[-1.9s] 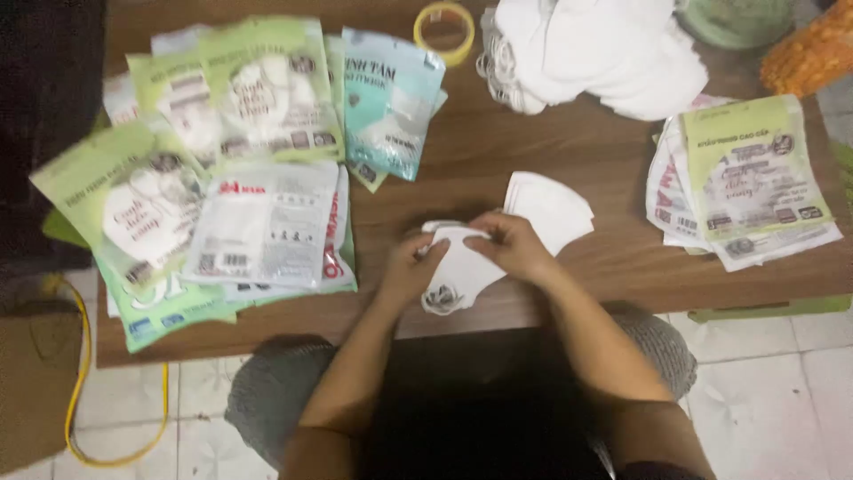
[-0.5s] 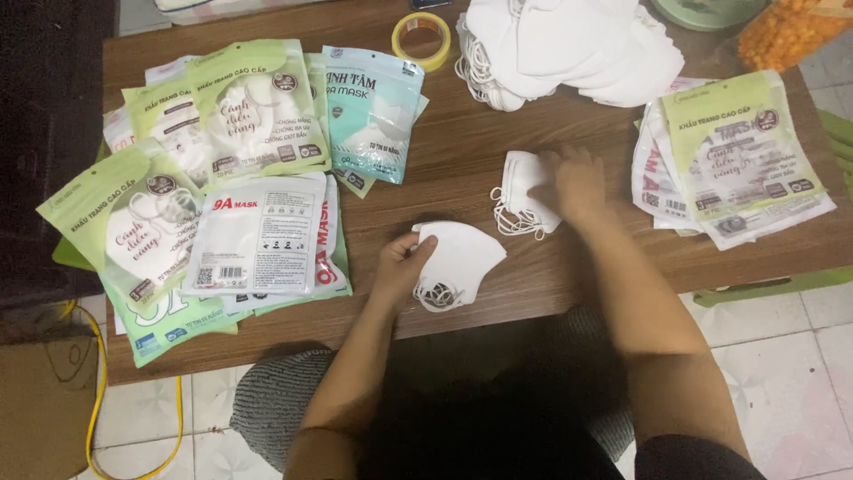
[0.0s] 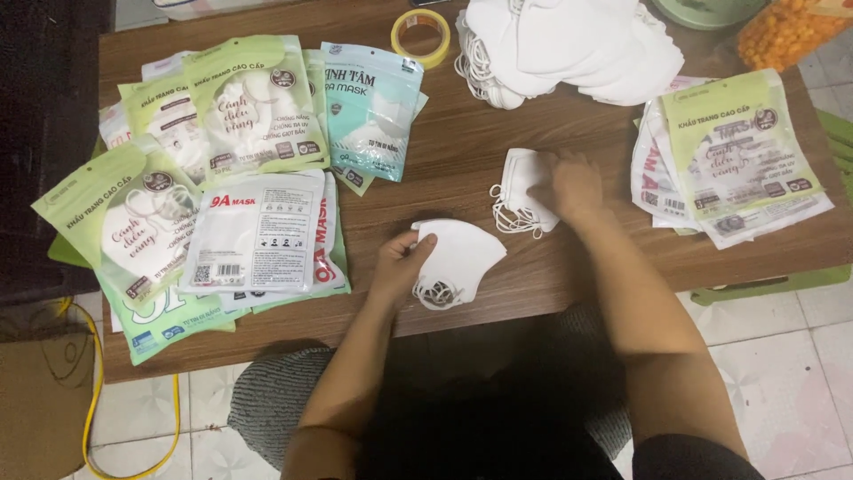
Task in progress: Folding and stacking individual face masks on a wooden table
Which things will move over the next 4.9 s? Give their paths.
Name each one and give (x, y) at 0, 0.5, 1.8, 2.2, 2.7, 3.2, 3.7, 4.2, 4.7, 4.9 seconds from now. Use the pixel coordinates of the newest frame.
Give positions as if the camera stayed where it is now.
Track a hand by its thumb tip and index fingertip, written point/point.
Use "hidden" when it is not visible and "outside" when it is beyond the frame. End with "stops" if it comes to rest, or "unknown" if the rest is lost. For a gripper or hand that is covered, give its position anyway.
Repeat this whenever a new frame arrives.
stack of white face masks: (457, 260) (457, 261) (457, 276) (448, 251) (453, 254) (446, 249) (454, 268) (447, 251) stops
white folded face mask: (530, 188) (532, 188) (474, 265) hidden hidden hidden hidden hidden hidden hidden
white folded face mask: hidden hidden (538, 183) (538, 183) (530, 184) (540, 166) (467, 253) hidden hidden hidden
left hand: (434, 236)/(437, 239) (434, 235)/(437, 239) (445, 243)/(449, 244) (426, 230)/(432, 233) (426, 231)/(433, 235) (419, 228)/(426, 231) (435, 231)/(443, 239) (423, 230)/(426, 230) stops
right hand: (537, 188)/(545, 157) (536, 193)/(545, 163) (457, 259)/(463, 245) (510, 186)/(518, 164) (525, 190)/(537, 159) (559, 141)/(563, 137) (467, 228)/(463, 215) (541, 167)/(562, 141) (552, 171)/(560, 147) (555, 153)/(557, 135)

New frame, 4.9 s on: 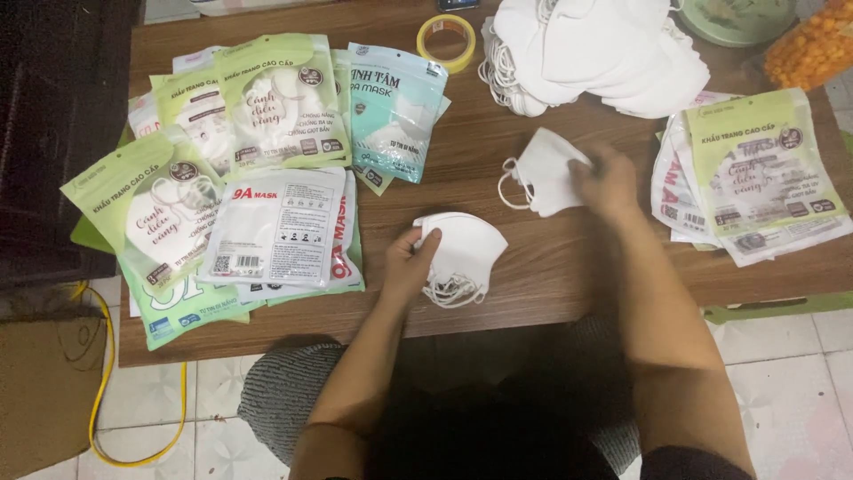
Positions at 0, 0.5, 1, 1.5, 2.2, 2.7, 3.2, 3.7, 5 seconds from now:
stack of white face masks: (461, 255) (464, 268) (449, 259) (458, 252) (462, 269) (471, 271) (457, 248) stops
white folded face mask: (550, 171) (477, 256) hidden hidden hidden hidden hidden hidden hidden
left hand: (438, 231)/(442, 233) (450, 236)/(449, 235) (440, 233)/(425, 215) (413, 226)/(437, 237) (431, 229)/(452, 235) (473, 259)/(457, 234) (433, 218)/(437, 233) (441, 216)/(452, 228) (430, 220)/(436, 235)
right hand: (577, 164)/(580, 147) (480, 242)/(476, 224) (479, 258)/(459, 234) (463, 267)/(462, 236) (475, 290)/(464, 270) (473, 284)/(466, 259) (487, 230)/(480, 204) (485, 228)/(477, 220) (484, 229)/(478, 217)

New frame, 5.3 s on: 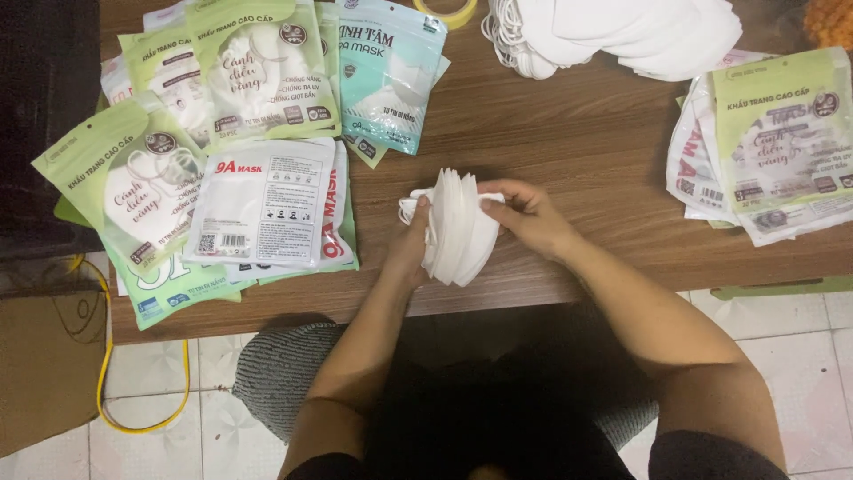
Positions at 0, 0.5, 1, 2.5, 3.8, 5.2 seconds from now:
right hand: (482, 204)/(475, 188) (478, 208)/(475, 184) (475, 209)/(472, 190) (481, 211)/(474, 185) (474, 221)/(470, 197) (479, 211)/(476, 175)

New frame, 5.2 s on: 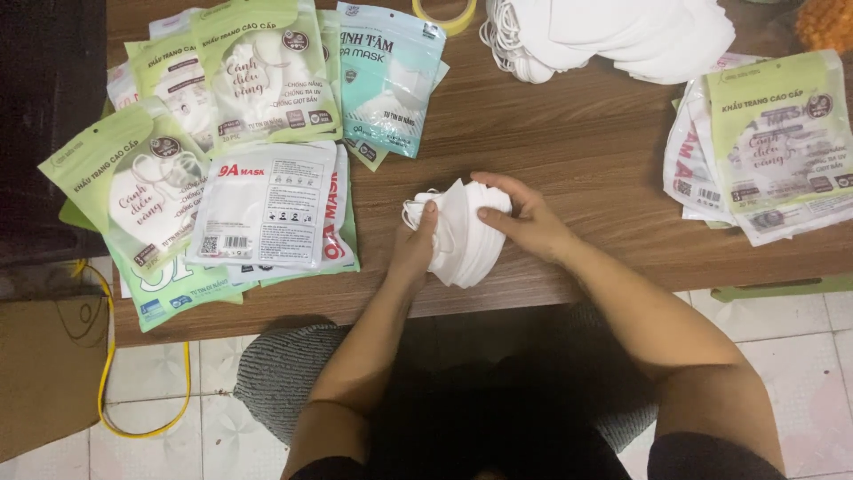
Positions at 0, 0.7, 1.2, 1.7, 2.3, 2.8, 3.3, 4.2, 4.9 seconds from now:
stack of white face masks: (462, 233) (467, 243) (464, 217) (467, 217) (471, 213) (467, 226) stops
light green mask pouch: (781, 144) (781, 144) (781, 144) (781, 144) (781, 144) (781, 144) (781, 144) (793, 135) (821, 124)
left hand: (437, 205)/(445, 212) (469, 233)/(448, 198) (478, 256)/(432, 183) (462, 226)/(447, 220) (465, 219)/(453, 201) (461, 238)/(445, 223) (456, 242)/(442, 233) (457, 238)/(443, 227) (458, 246)/(442, 218)
right hand: (477, 212)/(475, 176) (470, 257)/(462, 223) (479, 229)/(480, 203) (466, 223)/(471, 194) (472, 207)/(481, 191) (483, 215)/(482, 192) (687, 113)/(755, 68) (704, 115)/(769, 72) (789, 87)/(811, 58)

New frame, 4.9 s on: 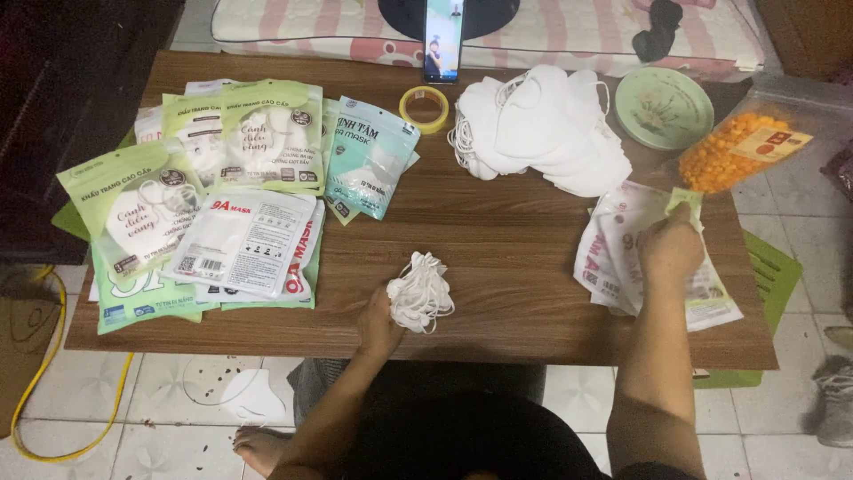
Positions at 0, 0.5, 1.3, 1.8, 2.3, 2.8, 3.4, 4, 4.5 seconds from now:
stack of white face masks: (418, 293) (337, 275) (464, 289) (535, 297) (511, 309) (486, 317) (470, 353) (485, 323) (478, 337)
light green mask pouch: (690, 253) (450, 286) (401, 274) (421, 271) (415, 276) (412, 292) (411, 293) (409, 280) (422, 275)
left hand: (408, 309)/(399, 283) (359, 295)/(346, 279) (455, 318)/(451, 295) (476, 315)/(458, 266) (461, 308)/(461, 302) (458, 301)/(455, 300) (456, 306)/(454, 305) (453, 292)/(455, 282) (467, 296)/(470, 287)
right hand: (669, 223)/(685, 205) (472, 317)/(479, 309) (472, 300)/(476, 275) (549, 302)/(548, 283) (527, 308)/(517, 285) (494, 318)/(491, 301) (478, 340)/(467, 315) (486, 310)/(490, 297) (467, 320)/(478, 306)

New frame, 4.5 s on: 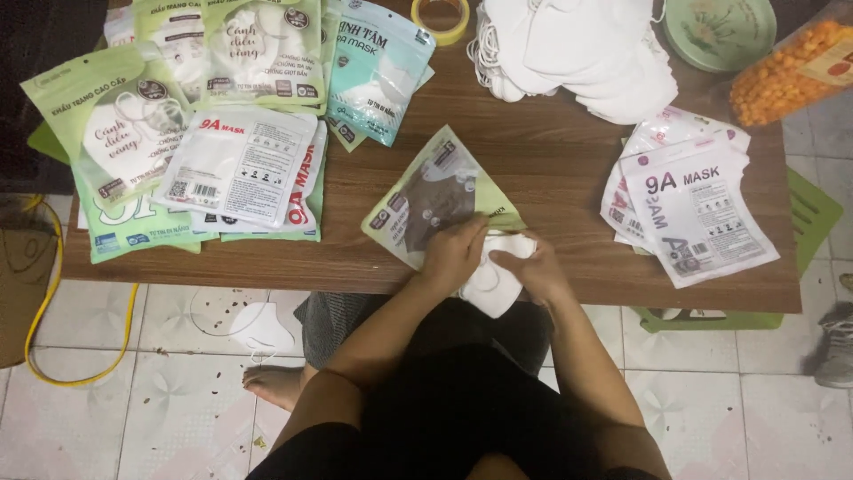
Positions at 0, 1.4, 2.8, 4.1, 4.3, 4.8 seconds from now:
stack of white face masks: (496, 273) (503, 260) (439, 238) hidden hidden hidden
light green mask pouch: (437, 207) (445, 219) (439, 228) (150, 146) (153, 144) (169, 145)
left hand: (485, 230)/(488, 221) (491, 239)/(498, 226) (518, 279)/(511, 256) (181, 195)/(168, 152) (233, 202)/(199, 149) (474, 237)/(480, 221)
right hand: (484, 255)/(497, 242) (498, 242)/(506, 229) (472, 252)/(470, 252) (503, 240)/(495, 224) (545, 232)/(544, 230) (636, 209)/(655, 189)

